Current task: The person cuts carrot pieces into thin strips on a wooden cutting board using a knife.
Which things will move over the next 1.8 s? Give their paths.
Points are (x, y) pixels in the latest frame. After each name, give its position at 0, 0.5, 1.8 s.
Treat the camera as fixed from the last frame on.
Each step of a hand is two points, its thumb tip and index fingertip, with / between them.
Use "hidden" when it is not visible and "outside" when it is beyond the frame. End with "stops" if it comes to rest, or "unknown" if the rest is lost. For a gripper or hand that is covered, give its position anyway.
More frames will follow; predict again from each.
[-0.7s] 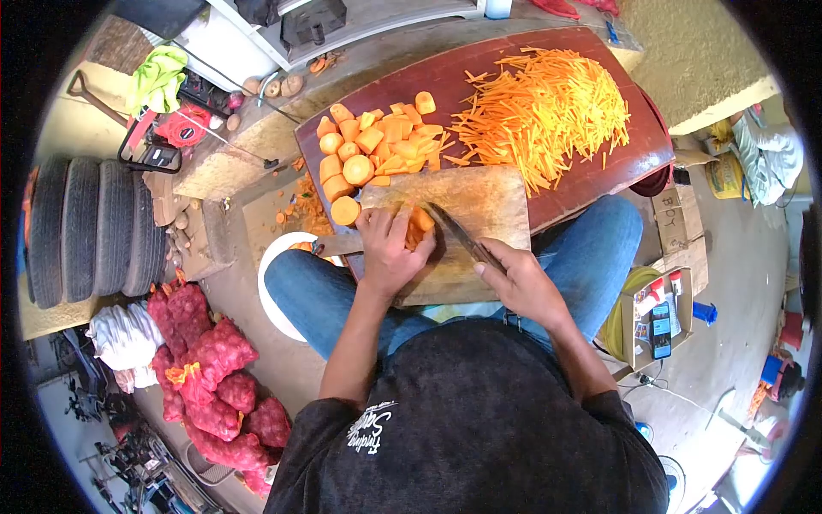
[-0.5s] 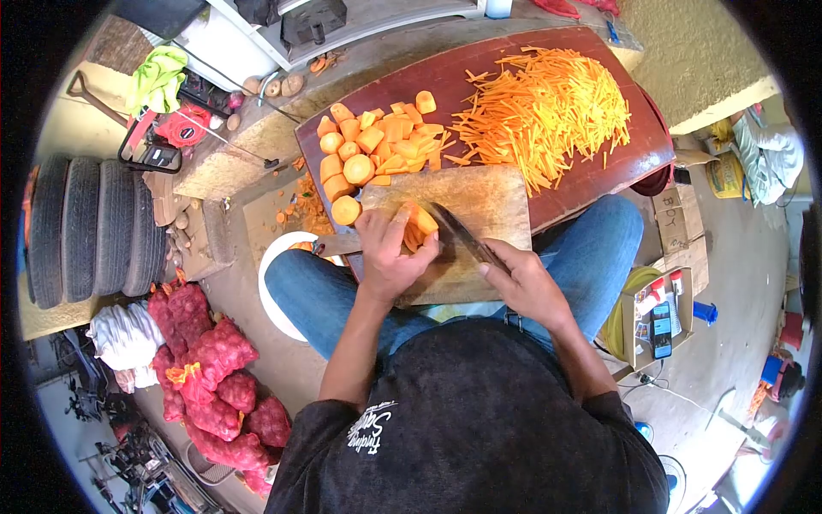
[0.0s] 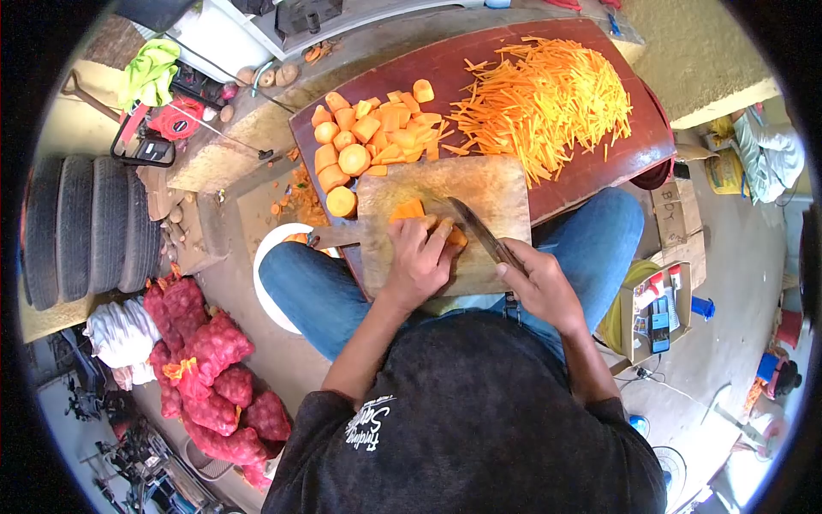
left hand: (454, 247)/(451, 223) (449, 248)/(453, 237) (438, 210)/(427, 203)

